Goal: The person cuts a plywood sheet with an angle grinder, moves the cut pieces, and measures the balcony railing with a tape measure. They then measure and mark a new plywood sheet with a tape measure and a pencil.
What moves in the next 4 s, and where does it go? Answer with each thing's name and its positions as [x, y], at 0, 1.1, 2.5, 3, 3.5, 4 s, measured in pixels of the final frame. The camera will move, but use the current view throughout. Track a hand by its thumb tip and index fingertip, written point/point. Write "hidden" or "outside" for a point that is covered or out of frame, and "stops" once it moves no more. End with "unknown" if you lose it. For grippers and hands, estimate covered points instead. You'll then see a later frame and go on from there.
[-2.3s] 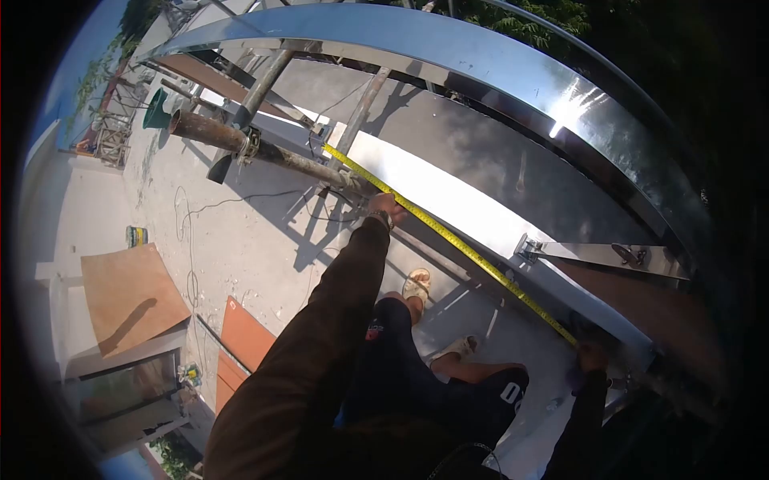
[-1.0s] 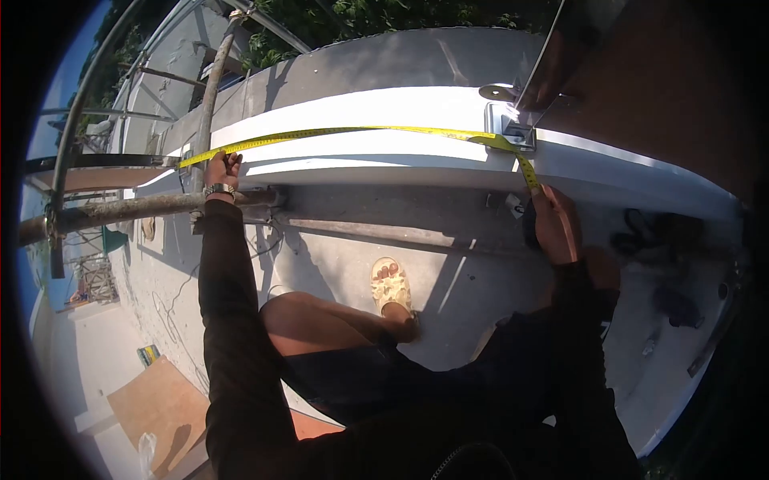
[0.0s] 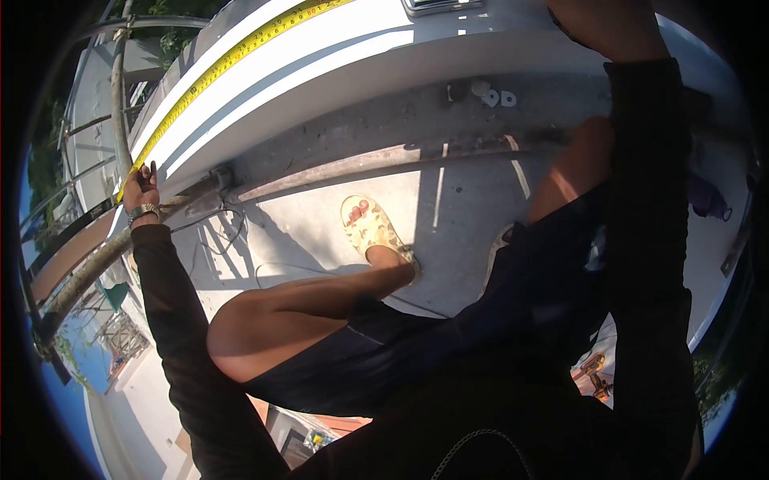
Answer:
yellow tape measure: [222, 66] [173, 305] hidden hidden hidden hidden
left hand: [138, 168]/[140, 167] [133, 305]/[143, 289] unknown
right hand: outside [599, 461]/[606, 364] unknown

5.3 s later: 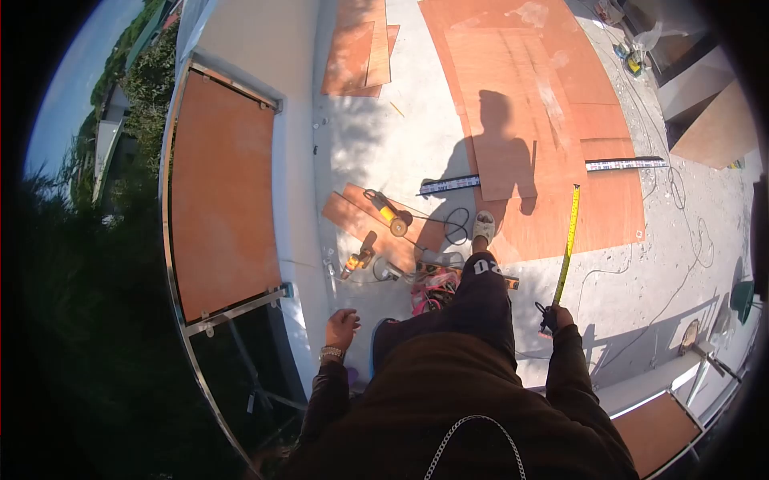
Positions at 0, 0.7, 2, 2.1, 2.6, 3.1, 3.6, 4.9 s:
yellow tape measure: [561, 276] [559, 248] [467, 80] [462, 74] [475, 93] [472, 94] [468, 94] [447, 77]
yellow pencil: [396, 109] [396, 109] [450, 77] [463, 73] [464, 58] [446, 72] [451, 69] hidden
left hand: [354, 316]/[357, 313] [322, 86]/[322, 90] [452, 83]/[452, 85] [462, 82]/[460, 86] [464, 66]/[462, 67] [445, 78]/[445, 82] [454, 75]/[454, 80] [448, 79]/[453, 85]
right hand: [555, 303]/[547, 309] [544, 264]/[534, 267] [469, 102]/[471, 107] [466, 100]/[468, 106] [489, 152]/[489, 158] [486, 146]/[487, 151] [481, 143]/[481, 147] [378, 166]/[388, 177]

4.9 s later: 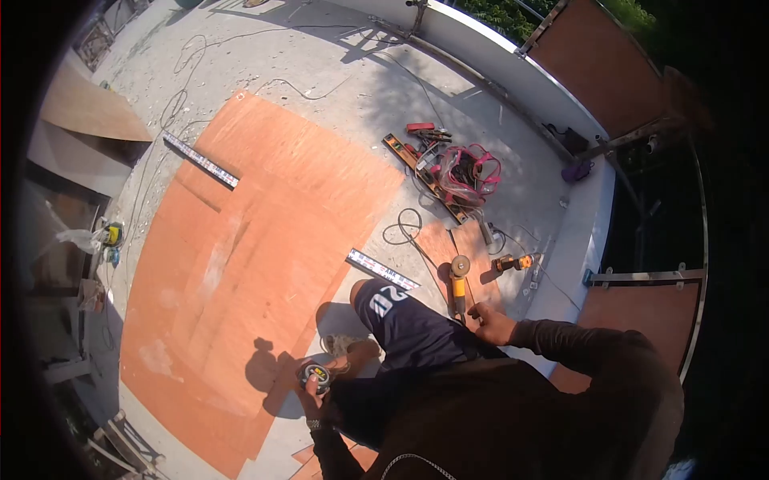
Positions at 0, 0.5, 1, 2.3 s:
yellow tape measure: [315, 378] outside outside outside
left hand: [317, 375]/[314, 364] outside/[323, 474] outside outside/[307, 477]
right hand: [477, 331]/[472, 314] [564, 462]/[549, 460] outside [395, 450]/[388, 437]

